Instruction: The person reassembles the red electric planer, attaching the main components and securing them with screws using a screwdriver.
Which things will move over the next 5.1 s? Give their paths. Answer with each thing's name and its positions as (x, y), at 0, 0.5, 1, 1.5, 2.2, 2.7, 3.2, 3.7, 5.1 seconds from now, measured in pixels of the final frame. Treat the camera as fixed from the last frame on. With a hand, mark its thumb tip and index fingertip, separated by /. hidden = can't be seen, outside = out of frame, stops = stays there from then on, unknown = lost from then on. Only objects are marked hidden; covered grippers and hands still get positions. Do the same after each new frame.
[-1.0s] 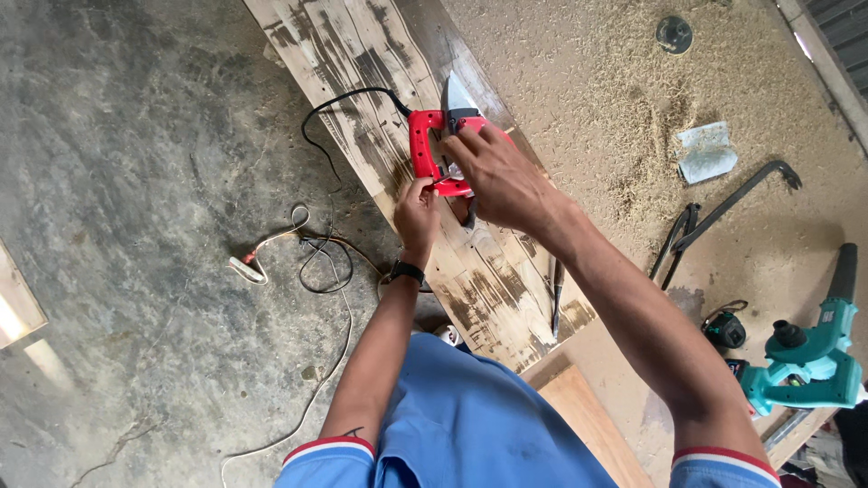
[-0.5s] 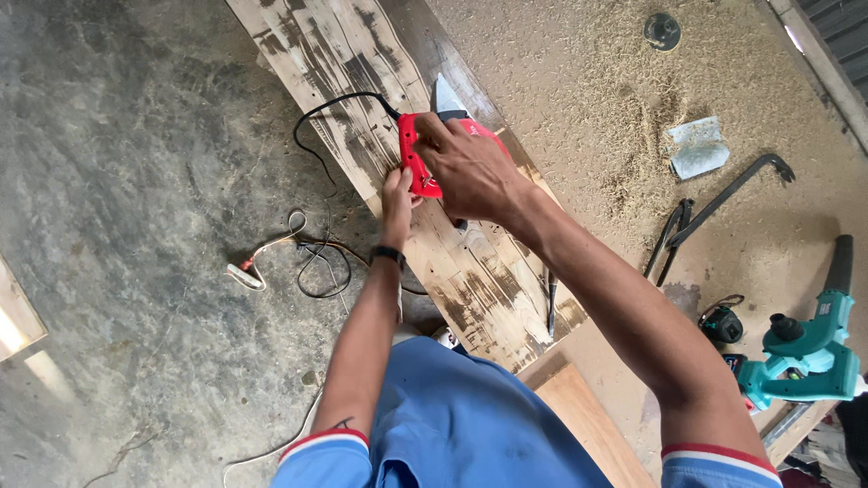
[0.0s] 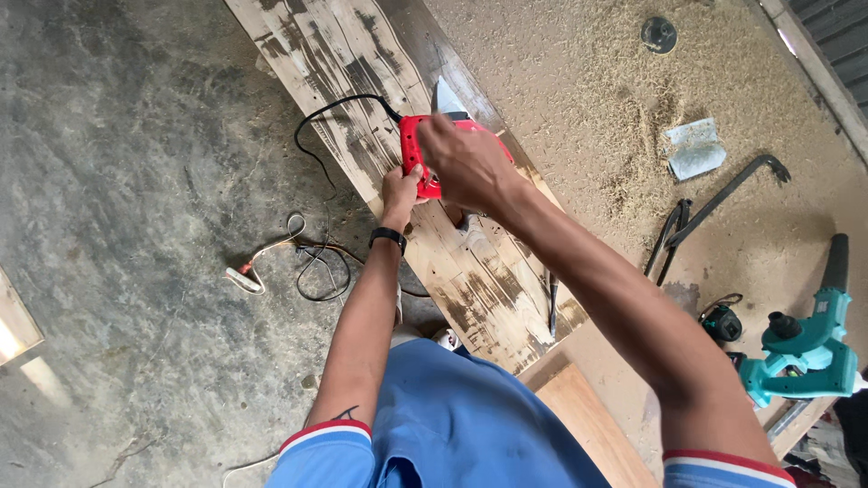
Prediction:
screwdriver: (434, 171) (434, 171) (433, 174) (421, 154) (417, 149) (418, 139) (419, 134) (416, 136) (424, 154)
right hand: (446, 170)/(428, 147) (424, 146)/(447, 139) (413, 172)/(421, 123) (412, 164)/(422, 139) (442, 167)/(415, 152) (445, 170)/(418, 157) (432, 161)/(421, 142) (422, 175)/(410, 135) (421, 178)/(421, 137)

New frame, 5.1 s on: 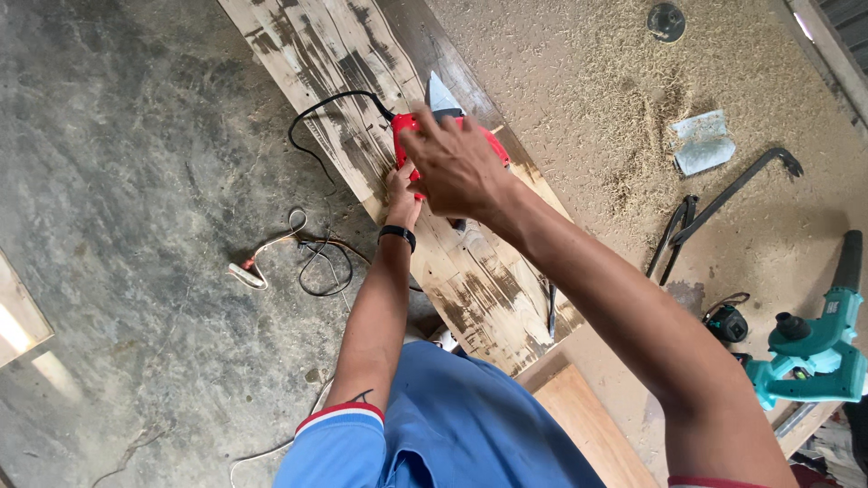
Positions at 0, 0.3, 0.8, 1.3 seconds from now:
right hand: (413, 183)/(412, 141) (434, 166)/(431, 149) (426, 177)/(423, 148) (420, 167)/(429, 136)

